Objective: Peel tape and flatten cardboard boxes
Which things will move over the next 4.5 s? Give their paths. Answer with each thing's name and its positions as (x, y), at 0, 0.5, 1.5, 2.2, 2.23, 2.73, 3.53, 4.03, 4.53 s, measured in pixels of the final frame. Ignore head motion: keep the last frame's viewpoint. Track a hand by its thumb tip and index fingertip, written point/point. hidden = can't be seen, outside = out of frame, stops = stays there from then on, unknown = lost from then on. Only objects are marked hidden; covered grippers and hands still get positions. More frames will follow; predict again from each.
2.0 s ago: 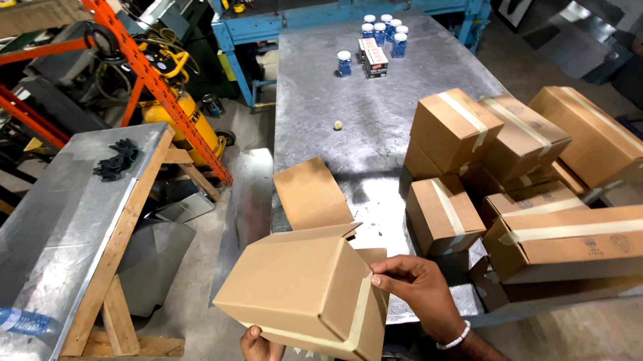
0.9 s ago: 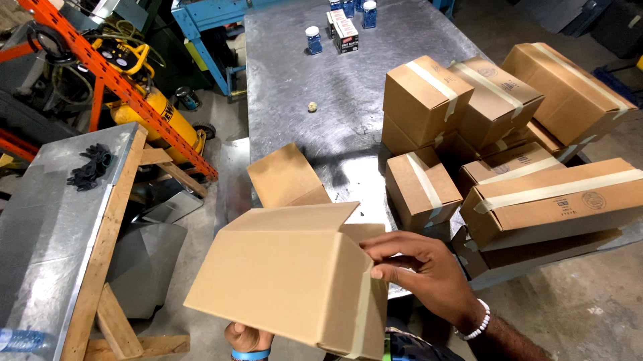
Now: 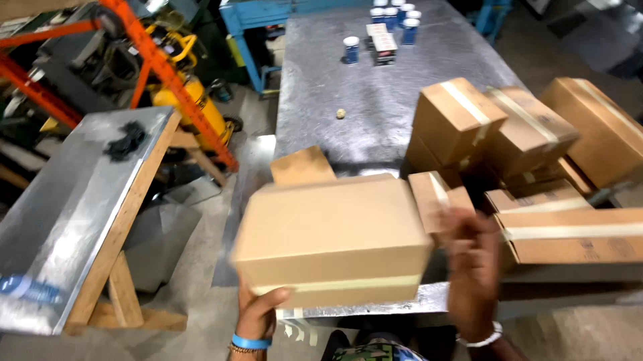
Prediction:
light brown cardboard box: (332, 241) (352, 244) (345, 247) (313, 258) (308, 253) (256, 218) (344, 137) (405, 103) (405, 103)
long masking tape strip: (342, 285) (362, 263) (366, 279) (417, 265) (420, 260) (449, 219) (487, 259) (461, 327) (387, 319)
left hand: (283, 277)/(261, 236) (350, 294)/(339, 229) (347, 303)/(346, 234) (296, 246)/(273, 222) (284, 246)/(265, 223) (198, 249)/(212, 244) (342, 171)/(339, 174) (452, 332)/(452, 316) outside/(372, 360)
right hand: (448, 243)/(449, 217) (367, 278)/(374, 235) (387, 264)/(385, 261) (472, 249)/(474, 247) (484, 246)/(485, 245) (603, 230)/(606, 227) (508, 293)/(521, 293) (482, 311)/(501, 312) (400, 278)/(413, 270)

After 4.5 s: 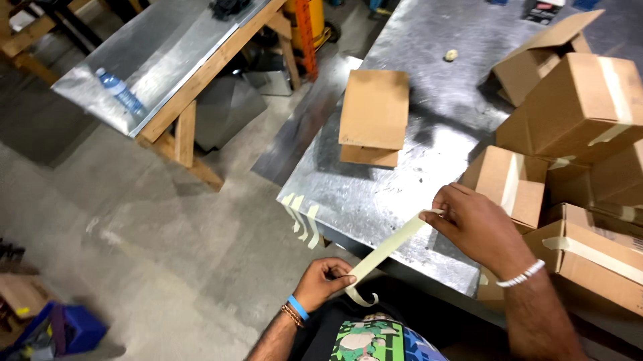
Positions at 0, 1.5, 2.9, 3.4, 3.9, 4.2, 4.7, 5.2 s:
long masking tape strip: (387, 249) (385, 280) (412, 317) (436, 282) (428, 279) (425, 282) hidden hidden
untaped brown cardboard box: (374, 115) (374, 115) (374, 115) (374, 115) (374, 115) (374, 115) (374, 115) (372, 137)
left hand: (357, 278)/(354, 275) (339, 311)/(337, 308) outside unknown
right hand: (422, 217)/(439, 219) (436, 249)/(447, 250) (438, 274)/(451, 264) (446, 252)/(458, 266) (427, 291)/(417, 279) (409, 308)/(408, 315) (425, 169)/(424, 160) (394, 183)/(402, 164)

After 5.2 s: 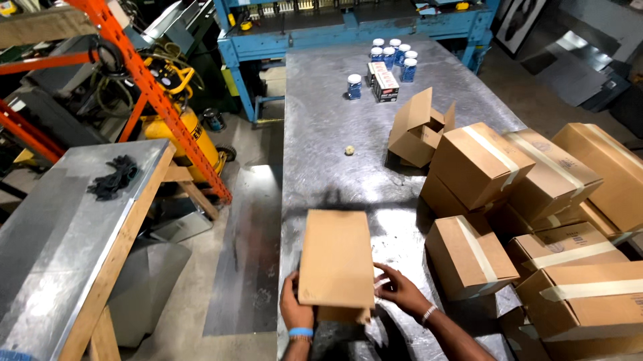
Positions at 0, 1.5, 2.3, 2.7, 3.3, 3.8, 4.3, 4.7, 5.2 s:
light brown cardboard box: (420, 130) (420, 130) (420, 125) (410, 126) (377, 196) (363, 228) (352, 236) (368, 266) (388, 255)
untaped brown cardboard box: (337, 263) (372, 301) (361, 210) (357, 195) (434, 209) stops
left hand: (310, 288)/(299, 271) (338, 321)/(323, 319) (357, 277)/(362, 249) (354, 267)/(359, 240) (333, 216)/(339, 209) (321, 260)/(321, 242) (331, 279)/(323, 256) (334, 311)/(333, 308) (348, 286)/(333, 267)
right hand: (378, 292)/(373, 268) (393, 299)/(404, 278) (401, 117)/(408, 117) (410, 126)/(414, 124) (433, 202)/(437, 194) (411, 247)/(425, 222) (425, 237)/(406, 237) (435, 249)/(414, 249) (433, 255)/(422, 231)

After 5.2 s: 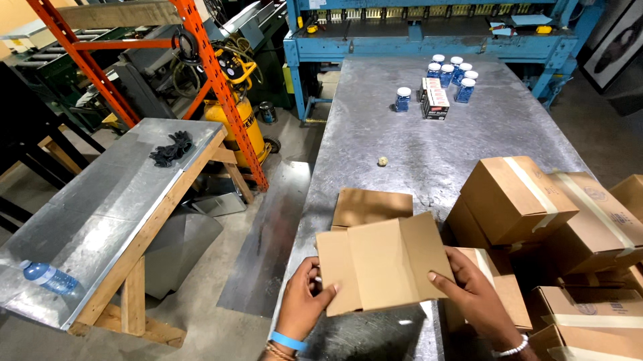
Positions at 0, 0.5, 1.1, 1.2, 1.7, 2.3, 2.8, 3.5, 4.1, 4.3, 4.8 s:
light brown cardboard box: (384, 264) (392, 250) (388, 246) (378, 251) (376, 240) (371, 231) (365, 219) stops
small taped cardboard box: (492, 283) (492, 283) (492, 283) (492, 283) (492, 283) (485, 287) (441, 288) (386, 283) (357, 273) (350, 272) (349, 278)
short masking tape strip: (485, 268) (485, 268) (485, 268) (485, 268) (487, 275) (488, 280) (440, 282) (387, 283) (358, 269) (353, 272) (354, 283)
left hand: (339, 285)/(330, 263) (312, 249)/(307, 235) (307, 245)/(304, 231) (291, 247)/(296, 231) (326, 257)/(321, 230) (373, 264)/(365, 252) (400, 285)/(389, 277) (347, 283)/(349, 271) (313, 276)/(330, 266) (304, 282)/(322, 263) (304, 294)/(318, 272)
right hand: (432, 275)/(427, 249) (446, 285)/(436, 267) (414, 282)/(421, 262) (427, 269)/(425, 257) (458, 258)/(446, 243) (451, 307)/(505, 296) (429, 330)/(467, 293) (403, 323)/(424, 274) (402, 286)/(401, 273) (401, 288)/(402, 271) (404, 289)/(405, 284)

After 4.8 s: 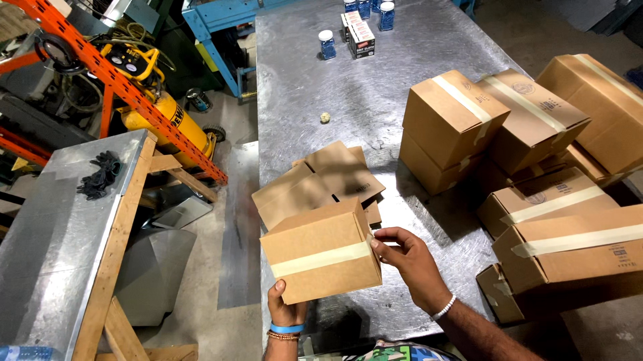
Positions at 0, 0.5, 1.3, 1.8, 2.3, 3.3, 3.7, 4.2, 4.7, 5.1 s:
small taped cardboard box: (320, 252) (327, 258) (354, 261) (350, 255) (350, 255) (357, 262) stops
short masking tape strip: (321, 259) (331, 256) (360, 255) (356, 257) (354, 256) (367, 255) stops
left hand: (282, 282)/(291, 254) (293, 278)/(295, 257) (344, 278)/(334, 247) unknown
right hand: (374, 244)/(374, 238) (396, 235)/(393, 239) (400, 237)/(406, 243) (400, 243)/(402, 244) (406, 239)/(410, 240) (410, 241)/(410, 241) (412, 242)/(412, 241) (417, 237)/(419, 236) (392, 241)/(400, 242) (400, 241)/(400, 244)

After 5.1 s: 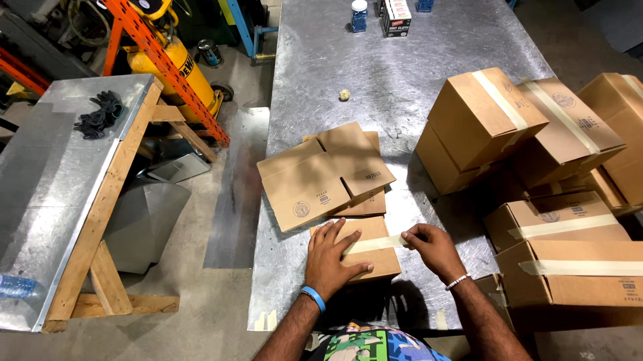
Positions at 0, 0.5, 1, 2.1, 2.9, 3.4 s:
left hand: (371, 267)/(359, 233) (370, 267)/(359, 231) (371, 266)/(359, 231) (372, 265)/(359, 230) (367, 259)/(359, 232) (352, 265)/(352, 235)
right hand: (404, 235)/(403, 238) (408, 237)/(406, 236) (408, 236)/(407, 234) (419, 198)/(416, 184) (398, 238)/(402, 242) (407, 236)/(408, 238)

